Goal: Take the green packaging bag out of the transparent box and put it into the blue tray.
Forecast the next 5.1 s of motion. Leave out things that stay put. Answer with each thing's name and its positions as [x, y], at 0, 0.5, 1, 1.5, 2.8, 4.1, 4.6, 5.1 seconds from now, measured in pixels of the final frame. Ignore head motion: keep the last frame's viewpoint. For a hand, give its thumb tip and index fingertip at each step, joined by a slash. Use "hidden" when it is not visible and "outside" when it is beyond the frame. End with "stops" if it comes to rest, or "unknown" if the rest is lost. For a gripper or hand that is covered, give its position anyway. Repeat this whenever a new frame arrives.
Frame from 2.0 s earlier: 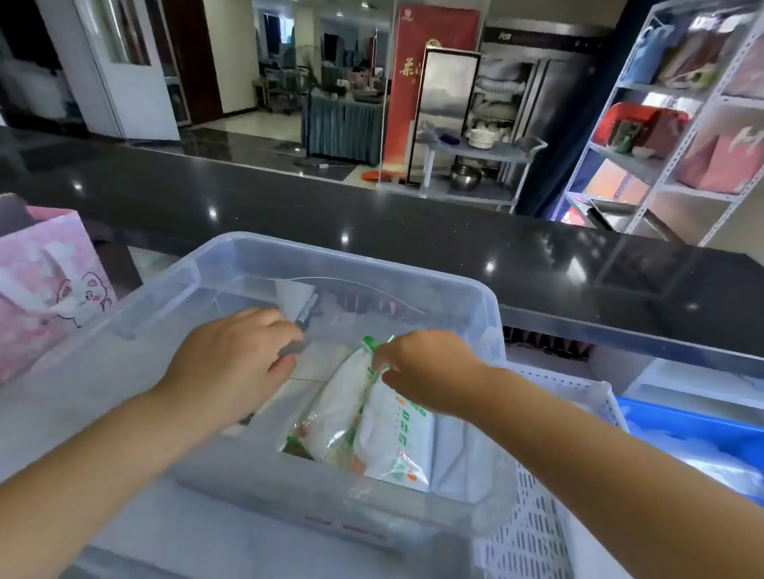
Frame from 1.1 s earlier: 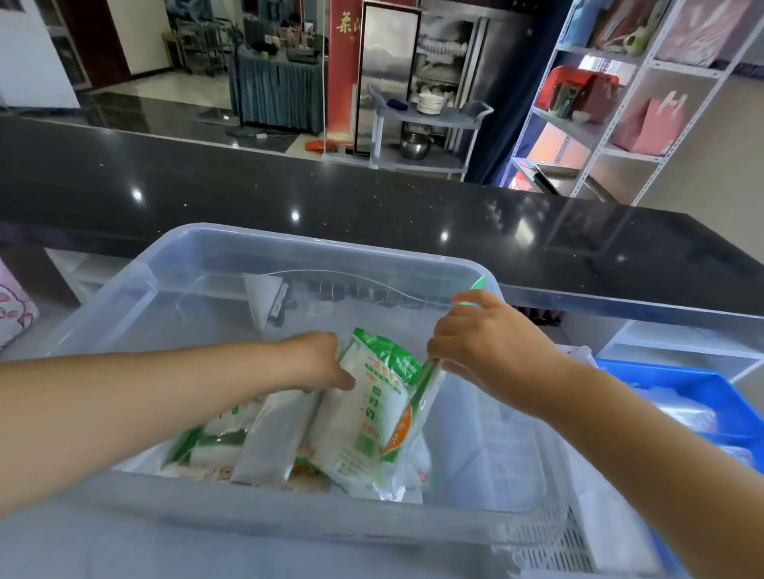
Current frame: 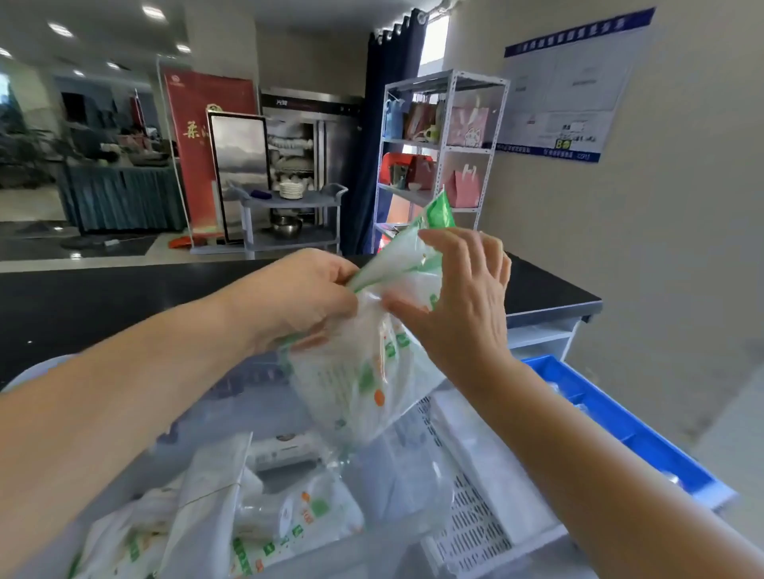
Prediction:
green and white glove packs: [372, 344] [548, 328] [612, 373] [633, 383] [570, 387] [578, 340] [527, 356] [521, 381]
narrow folded clear plastic pack: [531, 391] [531, 391] [531, 391] [531, 391] hidden [542, 388] [513, 383] [536, 405]
left hand: [349, 317]/[371, 312] [513, 329]/[532, 317] [646, 407]/[626, 370] [662, 463]/[640, 388] [547, 373]/[543, 368] [525, 400]/[526, 393] [493, 385]/[490, 383] [517, 408]/[510, 406]
right hand: [381, 296]/[423, 238] [598, 341]/[596, 338] [629, 386]/[629, 382] [638, 381]/[637, 380] [584, 378]/[573, 359] [594, 339]/[596, 324] [543, 353]/[536, 335] [540, 381]/[526, 363]

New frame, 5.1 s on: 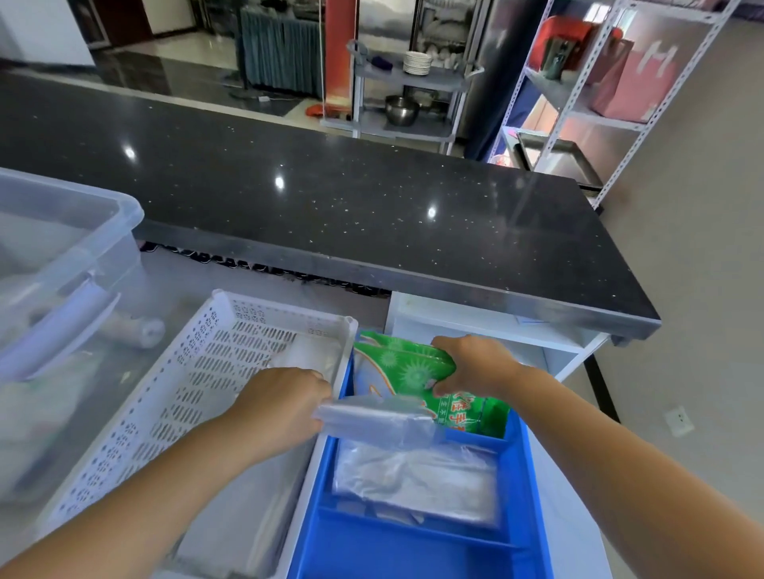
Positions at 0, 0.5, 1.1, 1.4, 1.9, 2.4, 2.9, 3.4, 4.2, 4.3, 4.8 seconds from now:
green and white glove packs: [418, 380] [425, 374] [435, 359] [435, 359] [435, 359] [435, 359] [437, 360] [430, 368] [422, 360] [413, 357] [450, 357]
narrow folded clear plastic pack: [376, 421] [413, 420] [426, 394] [424, 406] [419, 404] [408, 405] [426, 407] stops
left hand: [321, 411]/[325, 403] [357, 402]/[360, 392] [393, 378]/[408, 368] [384, 386]/[396, 382] [379, 392]/[393, 362] [385, 406]/[394, 383] [383, 388]/[403, 349] [404, 397]/[420, 336] [379, 388]/[394, 343] [355, 382]/[374, 351] outside
right hand: [429, 394]/[435, 360] [440, 329]/[438, 316] [463, 388]/[465, 382] [462, 411]/[468, 387] [460, 418]/[456, 372] [435, 411]/[425, 375] [480, 384]/[478, 369] [470, 350]/[458, 341] [488, 385]/[470, 377] [464, 399]/[458, 402] [41, 449]/[16, 489]

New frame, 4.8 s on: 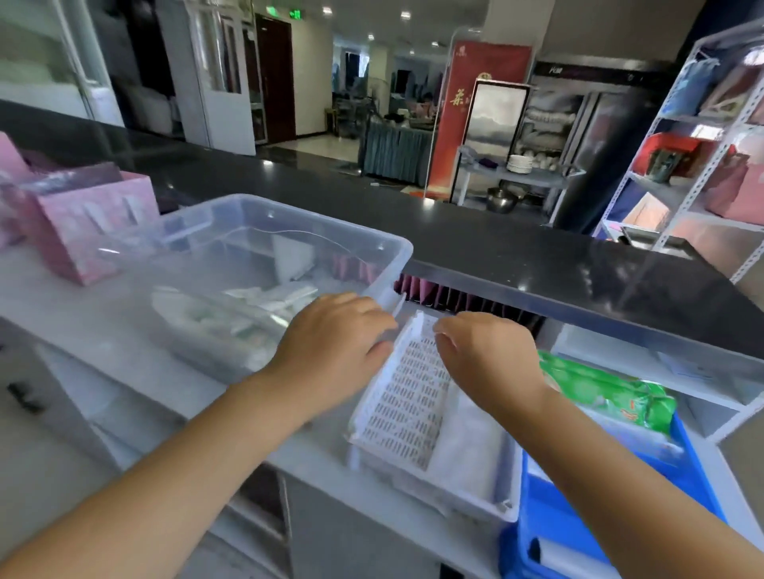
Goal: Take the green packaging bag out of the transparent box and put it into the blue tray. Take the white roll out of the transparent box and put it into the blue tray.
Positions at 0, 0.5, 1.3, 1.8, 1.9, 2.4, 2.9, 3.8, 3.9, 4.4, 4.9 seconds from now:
rubber-banded bundle of plastic bags: hidden [226, 292] [254, 301] [249, 258] [243, 232] [222, 167] [224, 178] [355, 192] [408, 230] [524, 356] [562, 379]
white roll with brown label: hidden hidden [278, 319] [278, 319] [278, 319] [278, 319] [270, 290] [504, 356] [563, 422] [629, 556] [584, 536]
left hand: [384, 341]/[387, 333] [172, 286]/[184, 277] [180, 234]/[175, 235] [215, 234]/[227, 234] [221, 228]/[237, 223] [235, 163]/[240, 162] [238, 174]/[244, 174] [402, 181]/[404, 175] [449, 216]/[451, 212] [526, 335]/[533, 332] [553, 362]/[560, 363]
right hand: [463, 345]/[466, 356] [299, 286]/[303, 304] [275, 290]/[293, 303] [260, 262]/[264, 259] [258, 238]/[263, 235] [255, 256]/[262, 252] [265, 293]/[279, 286] [501, 399]/[518, 345] [571, 475]/[588, 412] outside/[660, 536] [628, 553]/[612, 500]

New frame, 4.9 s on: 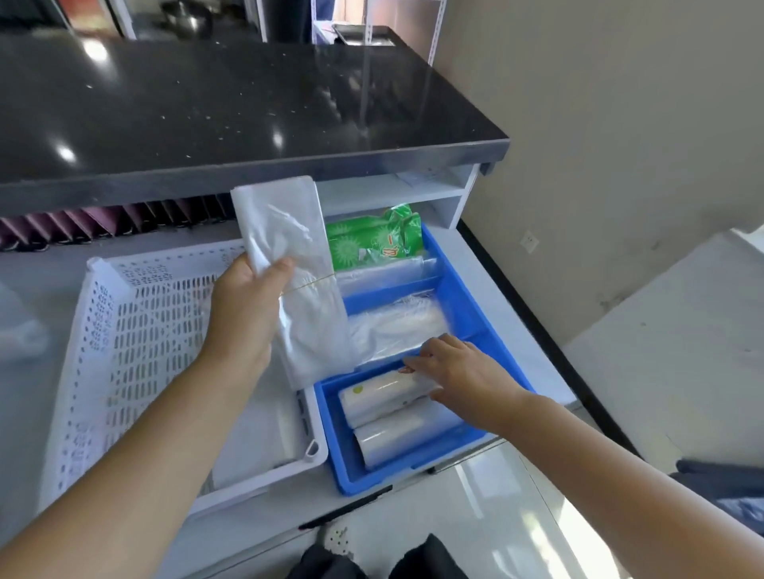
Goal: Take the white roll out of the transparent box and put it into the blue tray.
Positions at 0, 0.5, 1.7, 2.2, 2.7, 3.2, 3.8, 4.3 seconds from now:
loose stack of clear plastic bags: [394, 328] [394, 328] [399, 334] [328, 256] [325, 263] [402, 319] [386, 334] [371, 340]
rubber-banded bundle of plastic bags: [298, 282] [376, 280] [484, 253] [464, 221] [383, 324] hidden hidden hidden
white roll with brown label: [394, 393] [410, 382] stops
left hand: [285, 257]/[293, 254] [376, 256]/[376, 262] [384, 339]/[378, 320] [301, 242]/[297, 245] [309, 258]/[302, 249] [396, 301]/[386, 297] [345, 341]/[345, 334] [227, 357]/[225, 338]
right hand: [426, 390]/[402, 352] [410, 252]/[414, 196] [521, 234]/[519, 224] [503, 227]/[506, 214] [419, 302]/[425, 294] [425, 295]/[411, 282] [411, 310]/[406, 306] [309, 321]/[295, 308]

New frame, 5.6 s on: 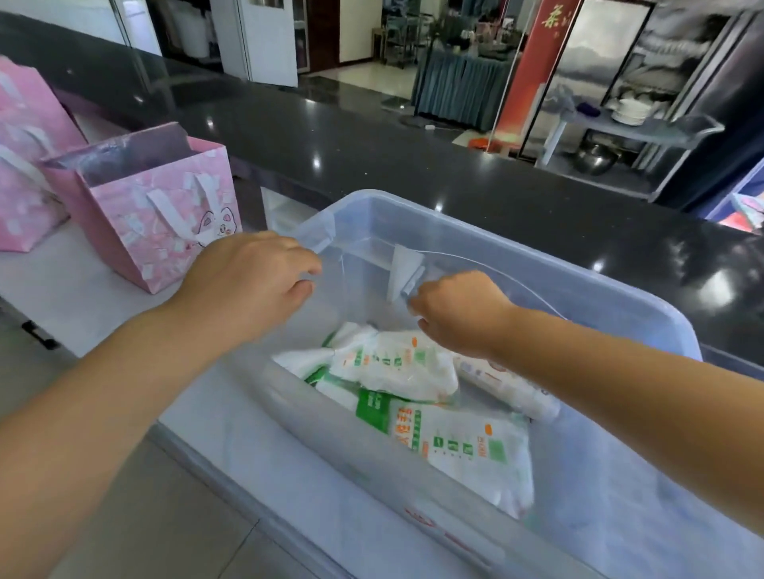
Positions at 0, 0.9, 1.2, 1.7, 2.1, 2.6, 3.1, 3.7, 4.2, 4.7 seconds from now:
rubber-banded bundle of plastic bags: [316, 355] [326, 323] [380, 279] [370, 219] [378, 204] [495, 207] hidden outside outside outside
white roll with brown label: hidden [342, 409] [342, 409] [345, 415] [342, 398] [487, 356] outside outside outside outside
left hand: [299, 279]/[310, 276] [348, 299]/[345, 288] [356, 285]/[345, 275] [352, 242]/[336, 225] [359, 234]/[352, 223] [459, 243]/[451, 229] outside outside outside outside
right hand: [427, 308]/[427, 313] [372, 310]/[363, 307] [409, 290]/[410, 284] [359, 436]/[364, 423] [372, 423]/[381, 388] [530, 401]/[545, 347] unknown

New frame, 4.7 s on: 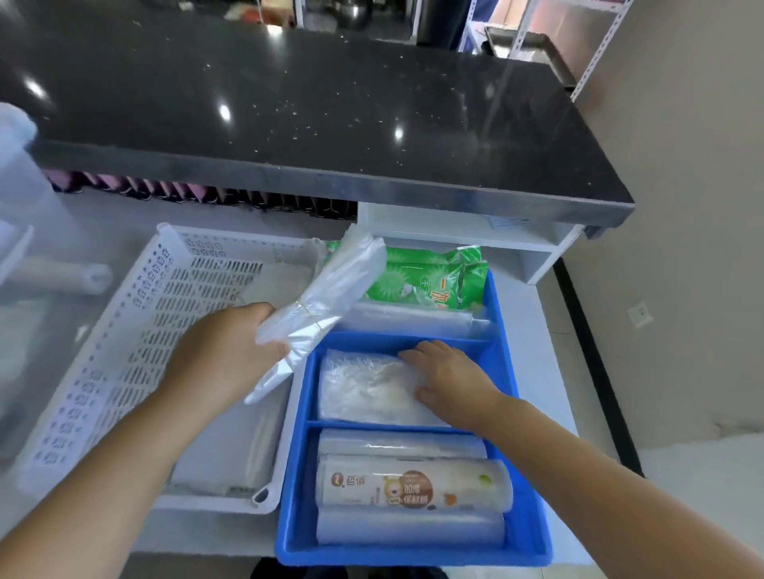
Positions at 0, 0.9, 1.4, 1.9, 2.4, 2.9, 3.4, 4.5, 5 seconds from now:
loose stack of clear plastic bags: [380, 389] [521, 281] [491, 298] [469, 301] [468, 305] [405, 353] [387, 385] [412, 392] [412, 392]
rubber-banded bundle of plastic bags: [322, 308] [440, 371] [419, 395] [418, 397] [414, 402] [414, 402] hidden hidden hidden
white roll with brown label: [413, 486] [413, 486] [413, 486] [413, 486] [413, 486] [413, 486] [413, 486] [396, 476] [422, 392]
left hand: [283, 340]/[274, 335] [380, 382]/[376, 375] [356, 361]/[371, 356] [375, 371]/[369, 367] [355, 372]/[372, 359] [300, 360]/[303, 364] [342, 379]/[350, 377] [307, 431]/[315, 414] [347, 502]/[327, 522]
right hand: [420, 386]/[402, 351] [556, 290]/[563, 290] [528, 302]/[538, 306] [506, 306]/[506, 302] [507, 309]/[507, 306] [442, 343]/[443, 338] [409, 392]/[408, 377] [425, 522]/[408, 460] [460, 443]/[456, 402]

